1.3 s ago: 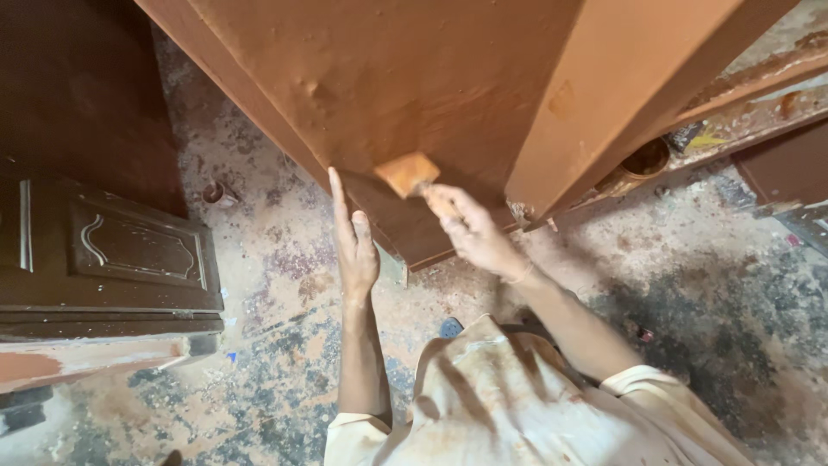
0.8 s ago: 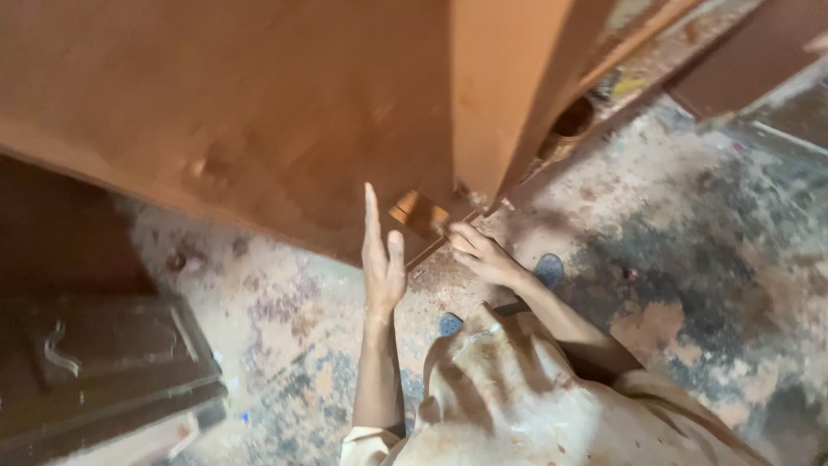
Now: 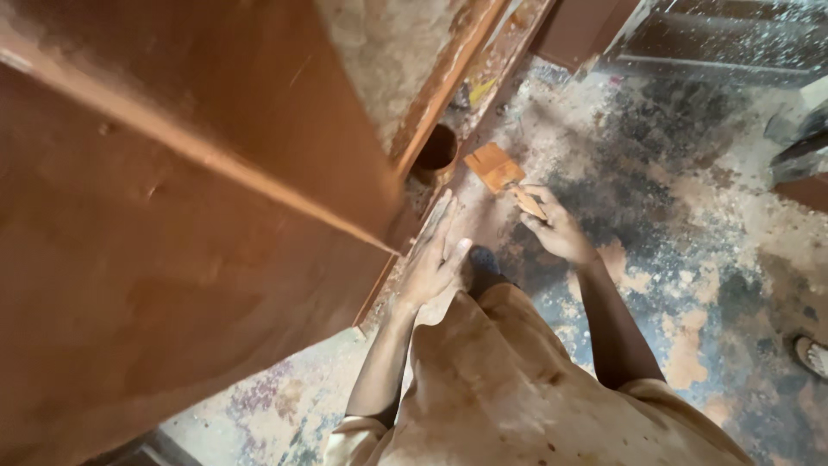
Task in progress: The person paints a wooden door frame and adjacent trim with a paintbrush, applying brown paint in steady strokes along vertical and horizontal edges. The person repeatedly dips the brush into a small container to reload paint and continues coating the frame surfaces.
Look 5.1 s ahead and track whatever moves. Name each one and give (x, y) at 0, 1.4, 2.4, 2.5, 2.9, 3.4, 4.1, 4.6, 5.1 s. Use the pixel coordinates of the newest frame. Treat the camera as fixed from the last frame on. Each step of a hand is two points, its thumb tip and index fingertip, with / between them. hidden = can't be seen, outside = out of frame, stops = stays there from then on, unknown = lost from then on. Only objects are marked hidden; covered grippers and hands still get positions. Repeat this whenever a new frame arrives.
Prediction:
paint-covered flat paintbrush: (502, 176) (455, 156) (476, 148) (479, 153) (473, 152) (469, 210) (205, 327) (308, 340) (143, 369)
left hand: (467, 245)/(451, 201) (463, 189)/(436, 184) (460, 229)/(425, 216) (460, 235)/(426, 219) (438, 258)/(412, 240) (344, 316)/(325, 298) (191, 406)/(161, 394) (194, 407)/(182, 367) (192, 410)/(182, 367)
right hand: (522, 217)/(519, 198) (478, 149)/(460, 142) (507, 161)/(489, 148) (512, 168)/(495, 157) (496, 167)/(484, 161) (499, 240)/(487, 229) (284, 357)/(257, 333) (346, 357)/(327, 341) (244, 385)/(198, 349)

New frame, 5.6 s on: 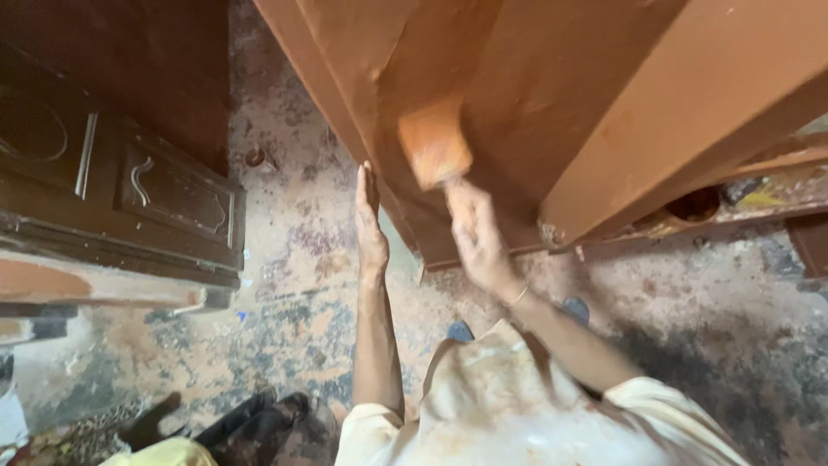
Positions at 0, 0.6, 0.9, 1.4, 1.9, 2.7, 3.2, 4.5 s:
paint-covered flat paintbrush: (441, 158) (426, 106) (387, 131) (464, 218) (558, 103) (653, 104) (544, 229) (529, 199)
left hand: (360, 206)/(361, 170) (351, 203)/(355, 167) (335, 211)/(333, 171) (370, 212)/(361, 168) (382, 207)/(366, 167) (373, 209)/(360, 171) (381, 209)/(364, 171) (390, 205)/(374, 172)
right hand: (459, 223)/(460, 193) (475, 194)/(464, 135) (421, 213)/(413, 164) (479, 250)/(473, 228) (557, 196)/(573, 156) (631, 191)/(653, 156) (528, 267)/(541, 244) (535, 237)/(535, 212)

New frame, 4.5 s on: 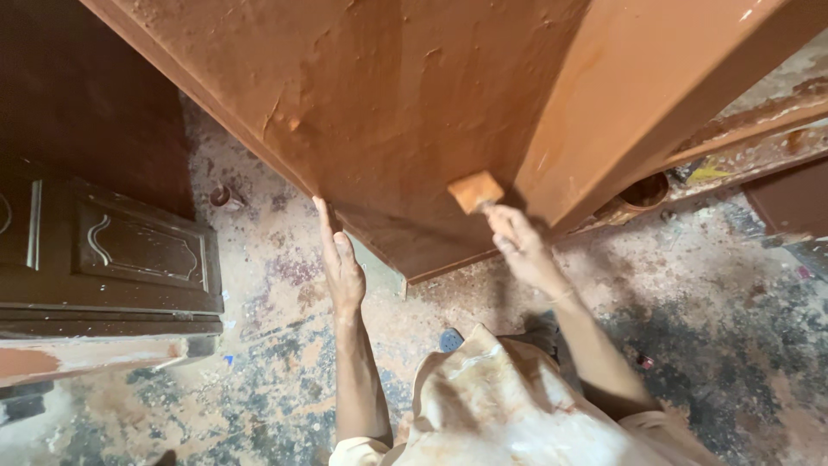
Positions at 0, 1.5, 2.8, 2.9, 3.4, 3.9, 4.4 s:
paint-covered flat paintbrush: (483, 199) (409, 145) (509, 210) (521, 210) (405, 257) (519, 216) (426, 221)
left hand: (338, 233)/(319, 201) (326, 230)/(315, 195) (349, 243)/(334, 216) (358, 244)/(336, 217) (349, 242)/(339, 215) (369, 243)/(355, 222) (356, 240)/(338, 218)
right hand: (495, 235)/(491, 211) (433, 217)/(434, 176) (511, 244)/(515, 229) (515, 244)/(521, 230) (426, 281)/(422, 267) (512, 242)/(516, 237) (449, 257)/(445, 239)

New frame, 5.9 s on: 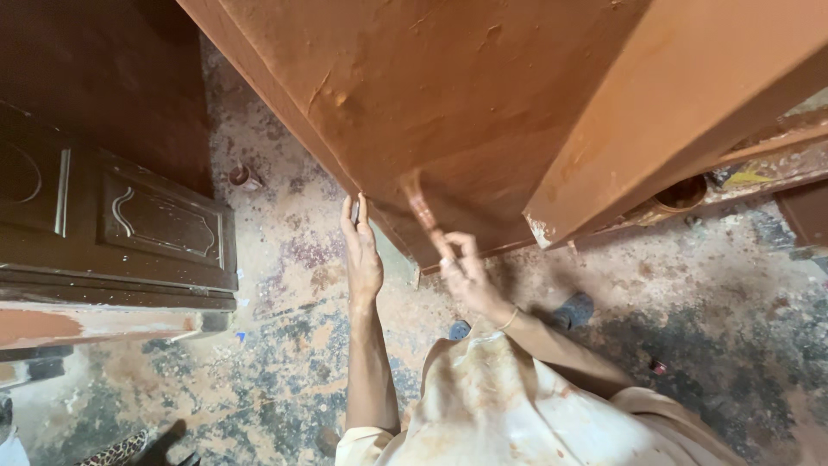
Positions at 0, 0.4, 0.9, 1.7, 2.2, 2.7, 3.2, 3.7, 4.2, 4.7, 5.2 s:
paint-covered flat paintbrush: (424, 215) (527, 165) (429, 199) (466, 184) (586, 127) (370, 210) (581, 102) (394, 166) (449, 157) (436, 129) (422, 211)
left hand: (362, 226)/(353, 197) (355, 227)/(343, 196) (353, 225)/(344, 196) (360, 221)/(349, 194) (354, 222)/(347, 192) (361, 221)/(350, 194) (347, 217)/(330, 185) (358, 221)/(343, 189) (362, 218)/(343, 188) (367, 222)/(354, 191) (370, 227)/(356, 196)
right hand: (442, 262)/(441, 241) (528, 221)/(538, 200) (450, 254)/(450, 229) (472, 243)/(476, 219) (567, 193)/(577, 172) (420, 248)/(414, 222) (575, 170)/(581, 150) (438, 225)/(429, 193) (470, 212)/(471, 188) (489, 211)/(473, 171) (450, 253)/(443, 224)

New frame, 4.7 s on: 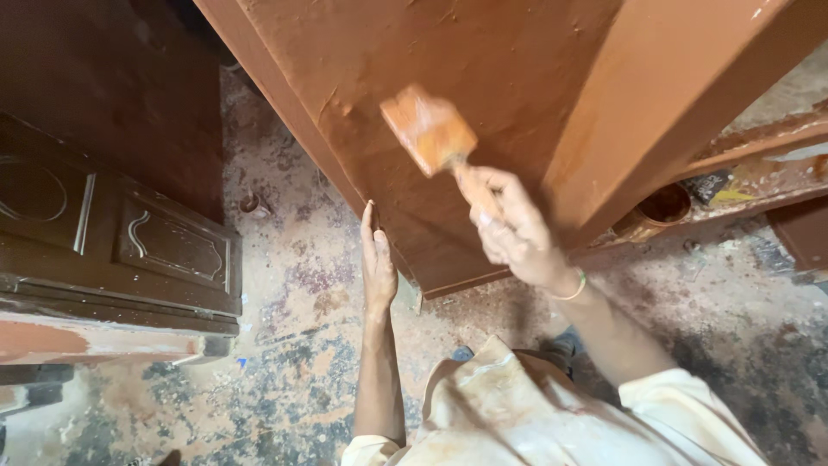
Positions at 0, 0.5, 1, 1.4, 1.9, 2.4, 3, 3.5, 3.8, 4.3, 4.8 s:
paint-covered flat paintbrush: (441, 144) (432, 225) (583, 154) (599, 123) (565, 205) (603, 118) (545, 186) (498, 217) (494, 251) (524, 105) (458, 270)
left hand: (379, 230)/(369, 203) (381, 235)/(371, 208) (496, 227)/(470, 185) (526, 212)/(497, 168) (533, 214)/(507, 168) (516, 230)/(490, 187) (482, 244)/(458, 205) (460, 247)/(432, 211) (457, 249)/(431, 214) (447, 251)/(418, 219) (425, 255)/(399, 226)
right hand: (488, 219)/(474, 182) (457, 266)/(451, 239) (581, 215)/(590, 179) (581, 204)/(613, 164) (566, 246)/(570, 219) (602, 212)/(618, 168) (569, 248)/(559, 212) (508, 267)/(516, 239) (504, 286)/(502, 264) (547, 211)/(548, 171) (476, 293)/(471, 273)

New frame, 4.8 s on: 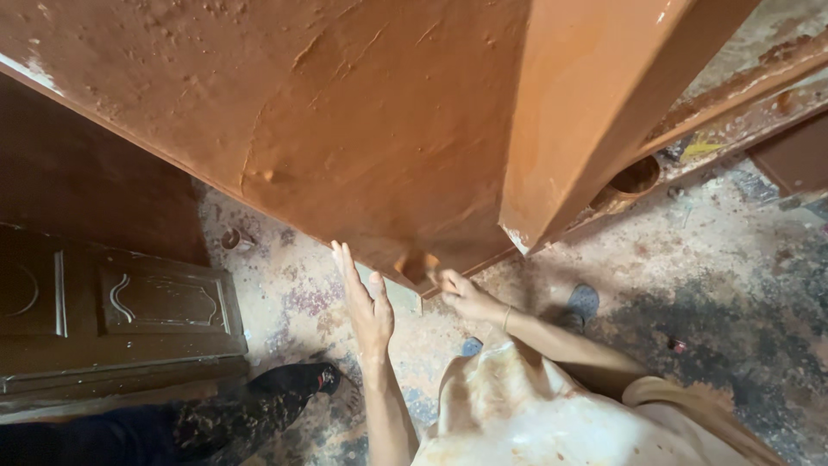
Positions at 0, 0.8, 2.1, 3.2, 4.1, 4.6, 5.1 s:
paint-covered flat paintbrush: (423, 271) (364, 261) (445, 234) (474, 229) (452, 225) (453, 220) (375, 263)
left hand: (375, 272)/(343, 247) (342, 289)/(309, 267) (475, 268)/(452, 248) (487, 267)/(474, 247) (485, 255)/(462, 238) (473, 260)/(457, 241) (421, 289)/(396, 276)
right hand: (445, 289)/(437, 270) (406, 302)/(383, 276) (536, 244)/(584, 194) (539, 253)/(551, 212) (583, 247)/(593, 210) (599, 245)/(599, 214) (506, 289)/(488, 236)

